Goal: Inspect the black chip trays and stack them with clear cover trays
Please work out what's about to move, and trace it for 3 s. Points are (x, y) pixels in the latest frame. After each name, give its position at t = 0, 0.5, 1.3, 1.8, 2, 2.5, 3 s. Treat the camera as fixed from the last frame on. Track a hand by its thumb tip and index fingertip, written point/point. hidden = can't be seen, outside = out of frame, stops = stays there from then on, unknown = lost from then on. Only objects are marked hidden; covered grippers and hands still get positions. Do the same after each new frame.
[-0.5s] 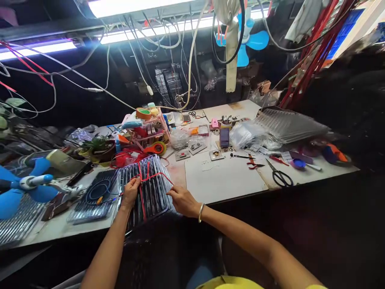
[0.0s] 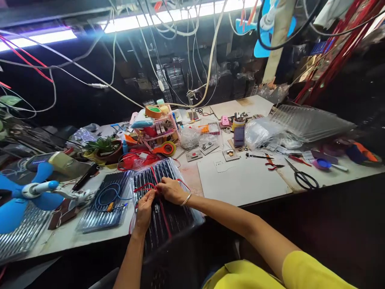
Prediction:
red plastic tie strap: (156, 188) (161, 177) (134, 182) (130, 188) (122, 190) (134, 193) (121, 201)
left hand: (156, 190)/(161, 192) (153, 190)/(159, 193) (152, 193)/(154, 193) (152, 197)/(153, 195) (152, 202)/(153, 206) (141, 192)/(149, 188) (134, 193)/(146, 188)
right hand: (157, 190)/(157, 189) (160, 172)/(162, 174) (156, 191)/(152, 191) (157, 183)/(155, 178) (170, 157)/(171, 160) (163, 192)/(167, 188) (180, 165)/(177, 173)

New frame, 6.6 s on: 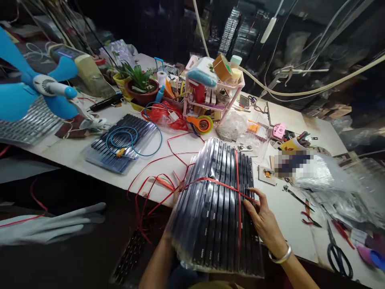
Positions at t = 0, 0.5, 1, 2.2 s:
stack of black chip trays: (218, 205) (201, 184) (210, 186) (208, 192)
red plastic tie strap: (208, 181) (209, 165) (231, 174) (251, 238)
right hand: (246, 200)/(248, 190) (224, 187)/(227, 179) (250, 196)/(242, 189) outside/(242, 281)

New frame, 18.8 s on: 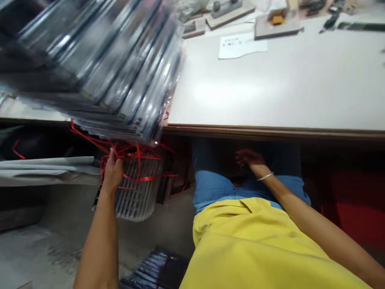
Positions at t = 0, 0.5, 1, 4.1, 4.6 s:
red plastic tie strap: (129, 157) (142, 160) (122, 162) (106, 140) hidden
left hand: (122, 153)/(120, 143) (128, 140)/(129, 137) (144, 177)/(135, 168) (111, 197)/(116, 196) (105, 196)/(109, 195)
right hand: (239, 154)/(238, 153) (248, 152)/(242, 152) (235, 159)/(229, 160) (102, 142)/(123, 152) unknown

